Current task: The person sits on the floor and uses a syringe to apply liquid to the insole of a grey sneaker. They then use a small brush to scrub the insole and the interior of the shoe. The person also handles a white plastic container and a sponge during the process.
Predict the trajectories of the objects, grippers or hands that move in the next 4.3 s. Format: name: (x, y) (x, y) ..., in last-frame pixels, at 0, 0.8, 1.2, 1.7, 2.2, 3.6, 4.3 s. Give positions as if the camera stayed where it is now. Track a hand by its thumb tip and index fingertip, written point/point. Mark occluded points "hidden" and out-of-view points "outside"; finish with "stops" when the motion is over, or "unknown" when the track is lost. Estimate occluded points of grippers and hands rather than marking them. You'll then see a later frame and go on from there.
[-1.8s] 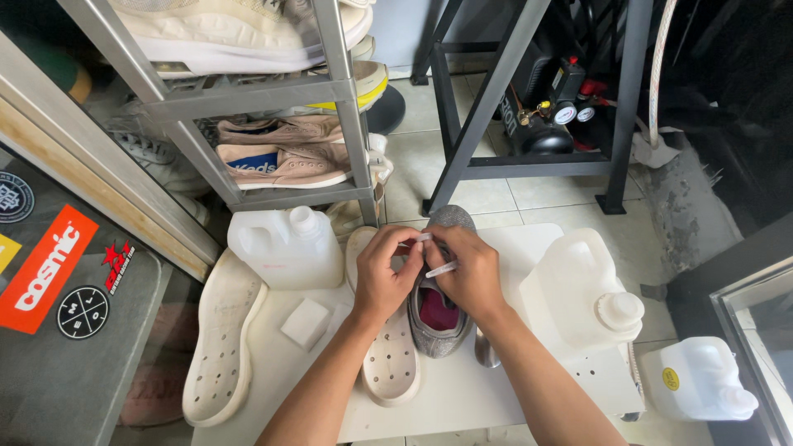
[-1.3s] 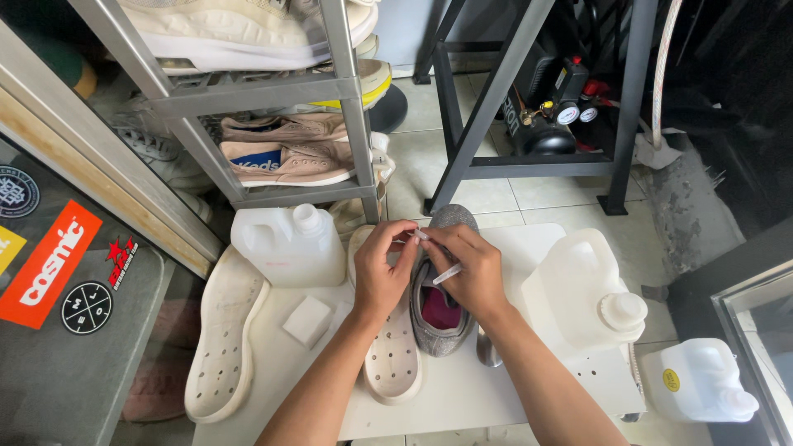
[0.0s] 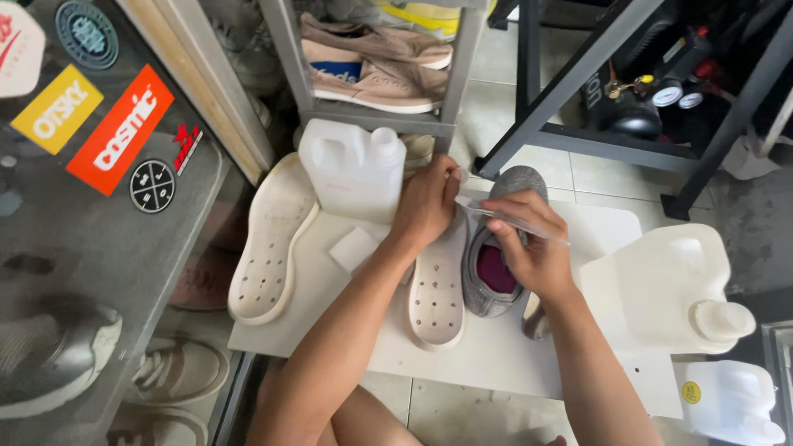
small clear-handled brush: (511, 219) (479, 198) (483, 187) (480, 191) (493, 199) (480, 208) (479, 204)
left hand: (460, 178)/(456, 178) (449, 165)/(454, 167) stops
right hand: (493, 221)/(487, 207) (474, 204)/(470, 200) (477, 198)/(481, 189) (475, 200)/(479, 194) (487, 207)/(484, 203) (484, 219)/(482, 217) (480, 220)/(479, 218)

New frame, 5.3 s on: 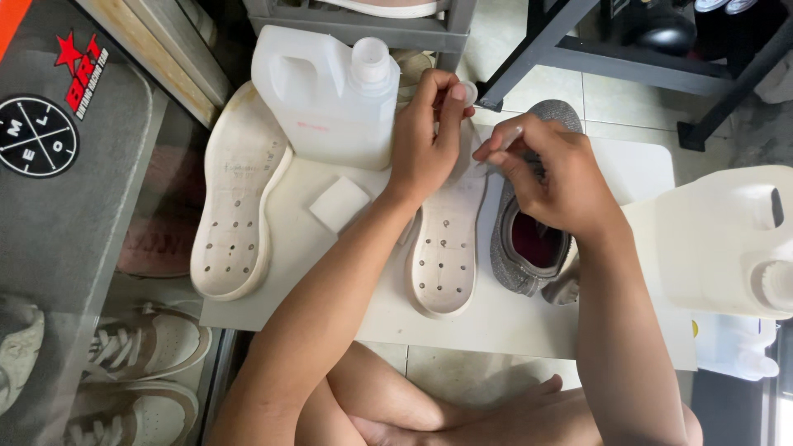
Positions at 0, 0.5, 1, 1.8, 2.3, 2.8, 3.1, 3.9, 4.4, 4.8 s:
small clear-handled brush: (496, 152) (499, 149) (498, 142) (481, 193) (467, 206) (456, 206) (455, 203) (461, 208) (446, 232) (448, 226)
right hand: (492, 162)/(493, 164) (496, 161)/(493, 159) (494, 157)/(489, 154) (480, 204)/(479, 202) (461, 226)/(458, 219) (453, 229)/(451, 225) (453, 220)/(449, 218) (449, 234)/(451, 231) (442, 249)/(442, 247) (443, 246)/(441, 242)

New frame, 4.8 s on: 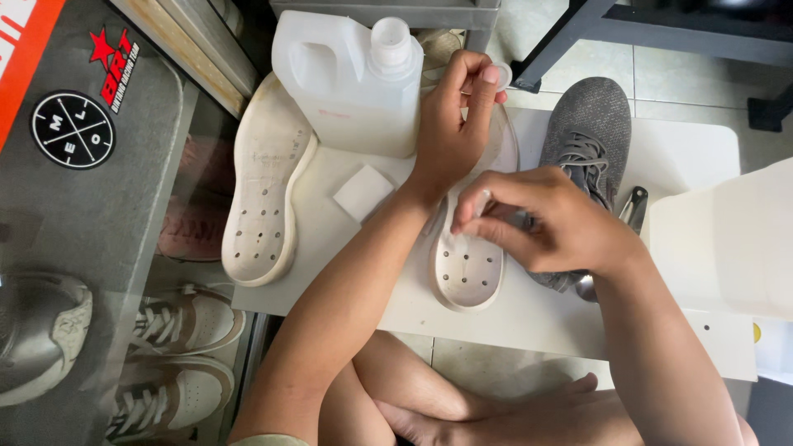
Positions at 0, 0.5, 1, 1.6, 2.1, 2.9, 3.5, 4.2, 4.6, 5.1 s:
small clear-handled brush: (472, 216) (484, 237) (481, 248) (465, 241) (482, 234) (488, 207) (491, 198) (488, 194) (496, 206) (497, 199)
right hand: (466, 237)/(464, 232) (480, 257)/(476, 268) (479, 258)/(479, 269) (470, 242)/(465, 257) (488, 236)/(484, 249) (483, 216)/(480, 225) (487, 209)/(481, 218) (490, 205)/(484, 219) (495, 215)/(491, 222) (494, 209)/(495, 211)

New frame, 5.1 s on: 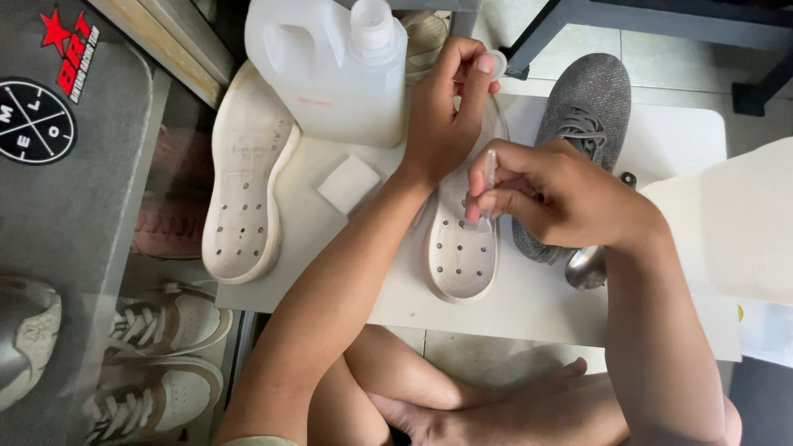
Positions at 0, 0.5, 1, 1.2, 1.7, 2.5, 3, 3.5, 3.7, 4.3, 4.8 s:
small clear-handled brush: (487, 188) (615, 69) (572, 55) (660, 145) outside outside hidden hidden outside (637, 175) (556, 69)
small round white cap: (496, 64) (502, 63) (576, 92) (615, 178) outside hidden hidden hidden hidden hidden hidden
white perforated shoe sole: (461, 203) (461, 203) (461, 203) (461, 203) (461, 203) (461, 203) (461, 203) (461, 203) (461, 203) (461, 203) (482, 218)
left hand: (486, 68)/(488, 80) (494, 68)/(500, 67) (575, 105)/(581, 84) (610, 207)/(607, 180) outside unknown
right hand: (484, 199)/(485, 201) (608, 66)/(611, 71) (573, 102)/(569, 78) (653, 220)/(648, 166) outside outside unknown

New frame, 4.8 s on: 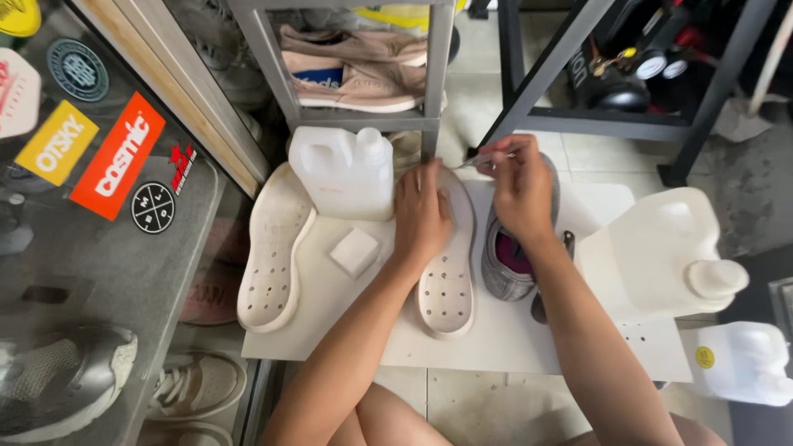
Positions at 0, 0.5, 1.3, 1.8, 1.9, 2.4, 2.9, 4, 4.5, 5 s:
small clear-handled brush: (486, 159) (480, 170) (496, 161) (501, 162) (504, 163) (512, 167) (508, 168) (499, 165) (496, 166) (501, 163)
white perforated shoe sole: (447, 251) (457, 267) (463, 266) (457, 267) (461, 267) (464, 272) (464, 271) stops
left hand: (440, 201)/(442, 169) (444, 185)/(442, 177) (440, 171)/(463, 171) (449, 177)/(455, 177) (464, 179)/(463, 178) (453, 182)/(454, 189) (463, 184)/(456, 190) (464, 180)/(464, 179) (455, 172)/(462, 183) (427, 164)/(454, 172)
right hand: (501, 159)/(500, 156) (497, 168)/(493, 166) (506, 163)/(510, 162) (522, 158)/(524, 156) (524, 158)/(526, 157) (521, 164)/(523, 160) stops

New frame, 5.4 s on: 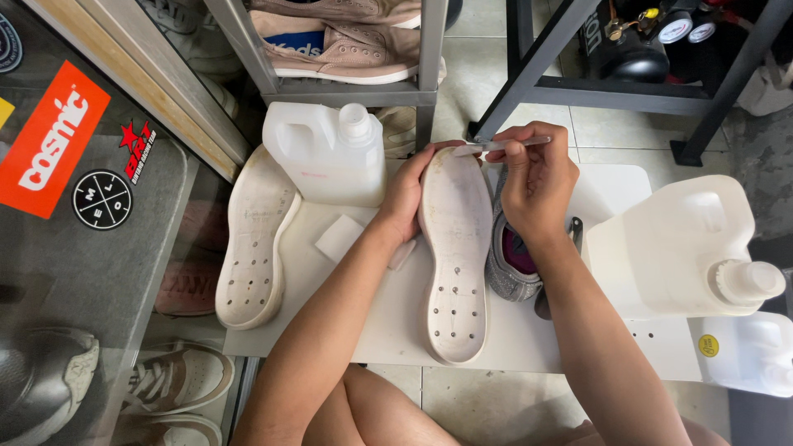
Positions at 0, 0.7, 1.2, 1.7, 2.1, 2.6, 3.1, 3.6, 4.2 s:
small clear-handled brush: (501, 145) (493, 149) (494, 147) (493, 153) (489, 155) (496, 157) (478, 158) (474, 165) (469, 183)
right hand: (515, 147)/(517, 147) (501, 151)/(504, 151) (505, 148)/(505, 148) (506, 150)/(505, 151) (499, 149)/(498, 154) (505, 148)/(503, 152) (492, 158)/(487, 160) (486, 161)/(480, 163) (476, 171)/(473, 174)

